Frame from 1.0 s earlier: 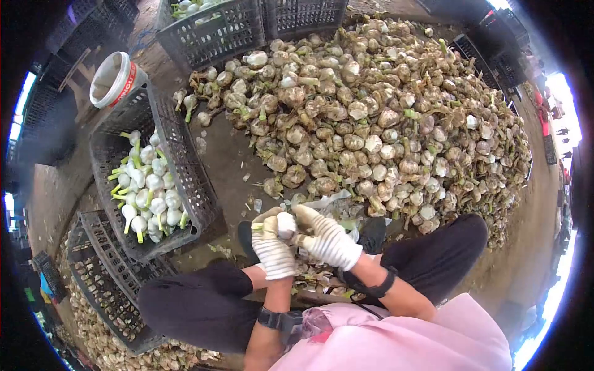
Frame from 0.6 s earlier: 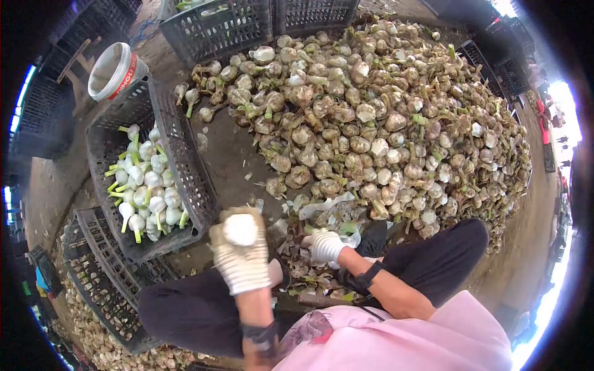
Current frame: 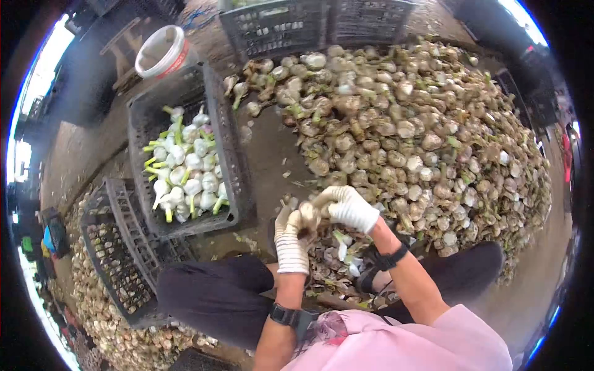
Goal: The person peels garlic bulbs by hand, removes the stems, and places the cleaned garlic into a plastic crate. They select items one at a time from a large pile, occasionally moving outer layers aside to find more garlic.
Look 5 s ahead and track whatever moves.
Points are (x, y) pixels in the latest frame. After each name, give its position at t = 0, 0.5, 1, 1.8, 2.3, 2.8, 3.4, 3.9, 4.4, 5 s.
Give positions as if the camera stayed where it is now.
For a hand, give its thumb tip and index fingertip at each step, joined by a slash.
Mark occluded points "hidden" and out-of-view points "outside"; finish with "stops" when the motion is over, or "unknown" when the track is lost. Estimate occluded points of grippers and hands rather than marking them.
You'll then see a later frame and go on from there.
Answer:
garlic bulb with green stem: (308, 214) (376, 266) (393, 266) (365, 243) (363, 248) (370, 253) (369, 243) (382, 249) (368, 247) (363, 246)
left hand: (296, 217)/(294, 211) (383, 269)/(373, 240) (396, 273)/(386, 241) (348, 227)/(361, 226) (355, 236)/(364, 229) (372, 250)/(363, 235) (369, 237)/(370, 226) (374, 235)/(374, 232) (357, 230)/(368, 218) (363, 225)/(361, 219)
right hand: (325, 212)/(315, 207) (397, 259)/(388, 253) (414, 264)/(404, 259) (384, 245)/(378, 234) (380, 256)/(372, 246) (388, 254)/(381, 247) (386, 242)/(385, 235) (406, 245)/(401, 237) (390, 243)/(384, 223) (382, 245)/(379, 228)

